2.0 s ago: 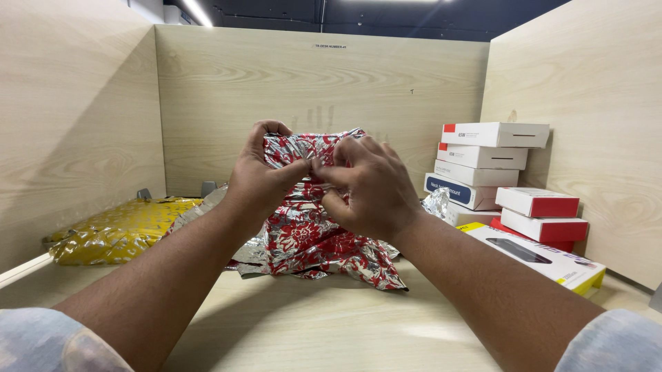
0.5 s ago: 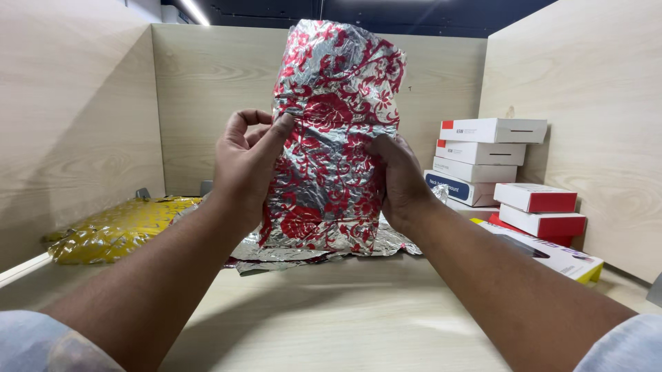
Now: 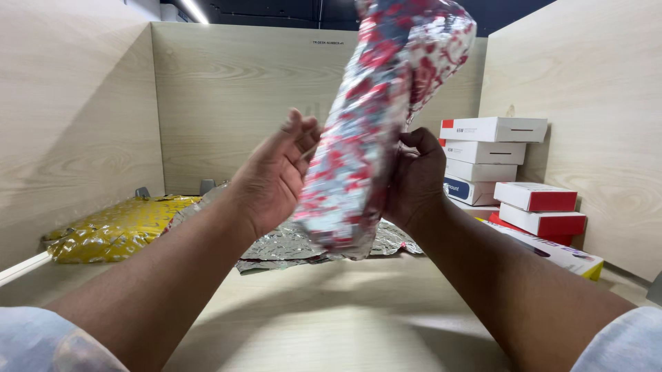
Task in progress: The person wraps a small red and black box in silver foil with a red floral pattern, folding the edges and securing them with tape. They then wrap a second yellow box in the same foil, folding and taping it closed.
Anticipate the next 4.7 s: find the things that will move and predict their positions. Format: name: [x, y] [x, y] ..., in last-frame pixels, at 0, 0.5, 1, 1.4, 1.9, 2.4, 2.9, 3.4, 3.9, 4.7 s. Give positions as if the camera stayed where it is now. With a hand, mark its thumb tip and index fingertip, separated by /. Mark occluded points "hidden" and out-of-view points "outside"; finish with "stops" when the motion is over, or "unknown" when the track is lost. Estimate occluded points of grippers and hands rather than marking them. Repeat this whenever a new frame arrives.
box wrapped in red floral silver foil: [364, 145] [446, 145] [349, 137] [322, 170] [334, 174] [333, 174] [338, 178] [335, 178] stops
left hand: [298, 118]/[321, 128] [348, 171]/[370, 206] [289, 131]/[310, 149] [289, 121]/[287, 118] [305, 94]/[305, 97] [298, 92]/[302, 97] [310, 110]/[280, 79] [287, 87]/[254, 77] [259, 34]/[229, 42] [295, 69]/[290, 69]
right hand: [399, 130]/[375, 128] [414, 124]/[389, 116] [397, 126]/[375, 130] [370, 134]/[361, 119] [382, 89]/[375, 97] [427, 59]/[422, 68] [363, 124]/[374, 115] [361, 125]/[369, 116] stops

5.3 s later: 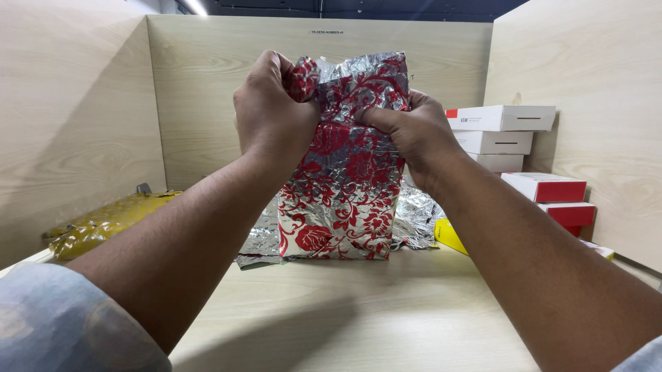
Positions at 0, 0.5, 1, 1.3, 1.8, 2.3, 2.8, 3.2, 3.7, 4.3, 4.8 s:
box wrapped in red floral silver foil: [339, 174] [341, 177] [338, 178] [339, 178] [339, 181] [339, 183] [342, 182] [345, 183] [343, 185] [343, 190] [342, 193]
left hand: [309, 100]/[295, 85] [318, 104]/[320, 110] [329, 109]/[313, 97] [332, 108]/[327, 105] [336, 106]/[323, 107] [343, 101]/[324, 111] [339, 96]/[320, 110] [336, 91]/[329, 87] [320, 109]/[321, 91] [321, 127]/[324, 117] [318, 140]/[328, 143]
right hand: [363, 114]/[369, 105] [368, 113]/[373, 104] [363, 114]/[370, 105] [385, 100]/[390, 94] [372, 106]/[386, 104] [373, 106]/[385, 102] [363, 106]/[368, 80] [346, 121]/[350, 110] [357, 113]/[349, 91] [359, 141]/[345, 124] [362, 152]/[349, 141]

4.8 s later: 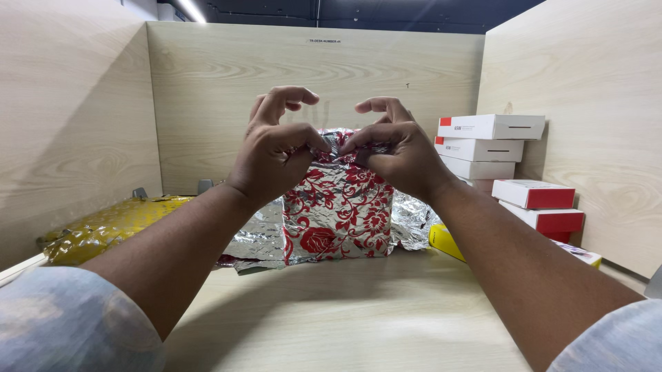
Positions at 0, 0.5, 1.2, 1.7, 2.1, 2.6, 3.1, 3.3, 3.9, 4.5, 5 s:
box wrapped in red floral silver foil: [337, 202] [336, 199] [335, 198] [334, 196] [334, 192] [334, 192] [335, 193] [329, 181] [289, 187] [280, 185] [285, 191]
left hand: [313, 149]/[324, 152] [309, 156]/[322, 156] [321, 138]/[300, 158] [321, 123]/[314, 124] [331, 140]/[310, 122] [329, 144]/[300, 132] [328, 152]/[315, 143] [315, 140]/[302, 134] [251, 153]/[250, 167] [238, 159]/[235, 174] [245, 162]/[247, 179]
right hand: [357, 162]/[344, 151] [355, 167]/[344, 156] [349, 164]/[345, 157] [348, 165]/[344, 154] [348, 163]/[346, 154] [340, 152]/[367, 135] [346, 158]/[396, 115] [384, 137]/[385, 122] [369, 181]/[353, 201] [356, 216]/[349, 214] [368, 212]/[366, 205]

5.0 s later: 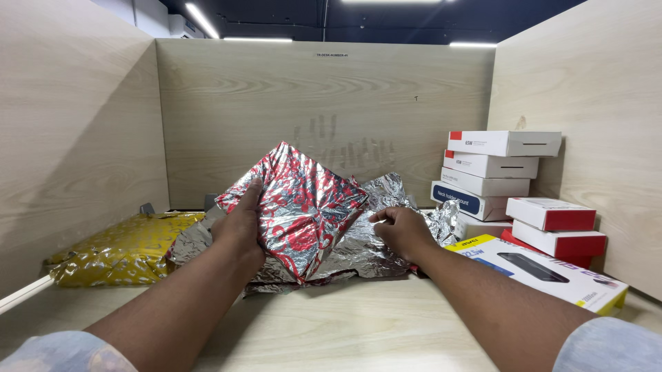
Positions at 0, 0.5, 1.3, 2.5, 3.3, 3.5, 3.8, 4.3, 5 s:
box wrapped in red floral silver foil: [295, 210] [298, 211] [295, 252] [297, 255] [304, 251] stops
strip of clear tape: hidden hidden hidden [320, 148] [311, 232] [309, 222] [305, 204] [300, 201] [298, 203]
left hand: [255, 181]/[256, 197] [257, 180]/[259, 197] [277, 206]/[276, 223] [278, 208]/[280, 223] [286, 200]/[276, 217] stops
right hand: [377, 229]/[374, 222] [361, 216]/[374, 218] [351, 175]/[346, 182] [336, 145]/[343, 156] [306, 218]/[322, 216] [310, 206]/[323, 199] [308, 191]/[316, 182] [298, 193]/[302, 182] [295, 199]/[301, 181]

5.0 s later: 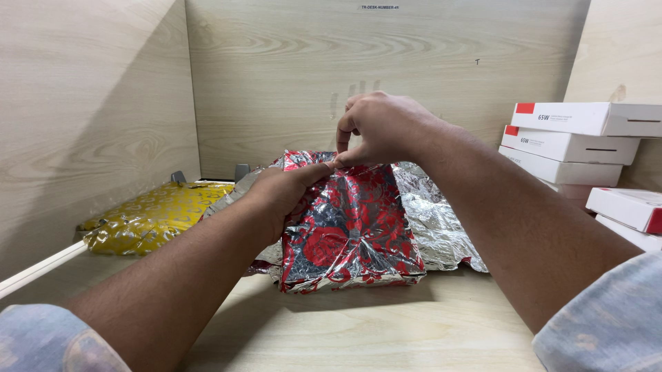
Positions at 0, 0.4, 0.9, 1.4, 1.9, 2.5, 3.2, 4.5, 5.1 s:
box wrapped in red floral silver foil: [350, 222] [351, 223] [349, 222] [350, 220] [350, 221] [328, 179] [210, 168] [169, 203] [169, 203]
bunch of silver and maroon foil sheets: [426, 215] [426, 215] [426, 215] [426, 215] [426, 215] [426, 215] [316, 204] [353, 205] [346, 198]
left hand: [334, 166]/[320, 186] [334, 166]/[319, 186] [333, 166]/[322, 185] [334, 166]/[320, 182] [329, 167]/[323, 184] [284, 133]/[313, 145] [360, 233]/[350, 233] [334, 243]/[322, 208] [339, 242]/[337, 219]
right hand: [339, 168]/[346, 148] [342, 171]/[348, 156] [336, 175]/[374, 162] [341, 144]/[370, 138] [346, 184]/[374, 160] [345, 142]/[362, 152] [256, 143]/[245, 153] [366, 253]/[341, 201] [371, 218]/[355, 207]

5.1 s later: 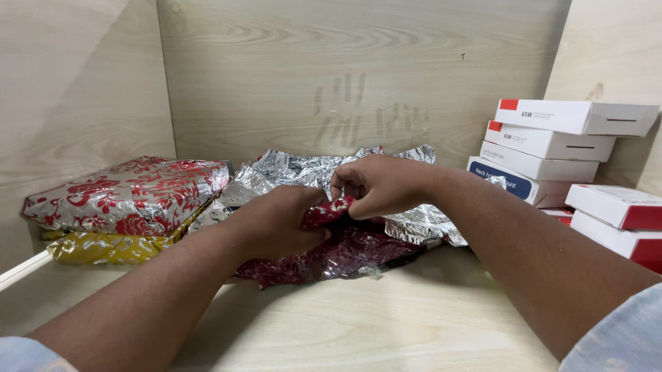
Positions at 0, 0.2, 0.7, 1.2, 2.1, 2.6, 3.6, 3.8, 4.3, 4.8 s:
bunch of silver and maroon foil sheets: [331, 191] [329, 193] [347, 191] [352, 189] [332, 192] [333, 193] [367, 163] [375, 171] [409, 155] [439, 109]
left hand: [324, 238]/[322, 214] [315, 225]/[313, 212] [288, 206]/[293, 201] [267, 181]/[272, 176] [376, 251]/[371, 234] [363, 246]/[340, 247] [363, 257]/[333, 225] [365, 256]/[338, 219] [366, 258]/[335, 221] [365, 261]/[333, 222]
right hand: [358, 212]/[340, 201] [364, 227]/[342, 204] [418, 225]/[403, 206] [444, 244]/[432, 221] [411, 231]/[412, 211] [404, 226]/[403, 212] [458, 135]/[460, 131] [469, 138]/[472, 132] [497, 100]/[506, 109] [552, 56]/[548, 67]

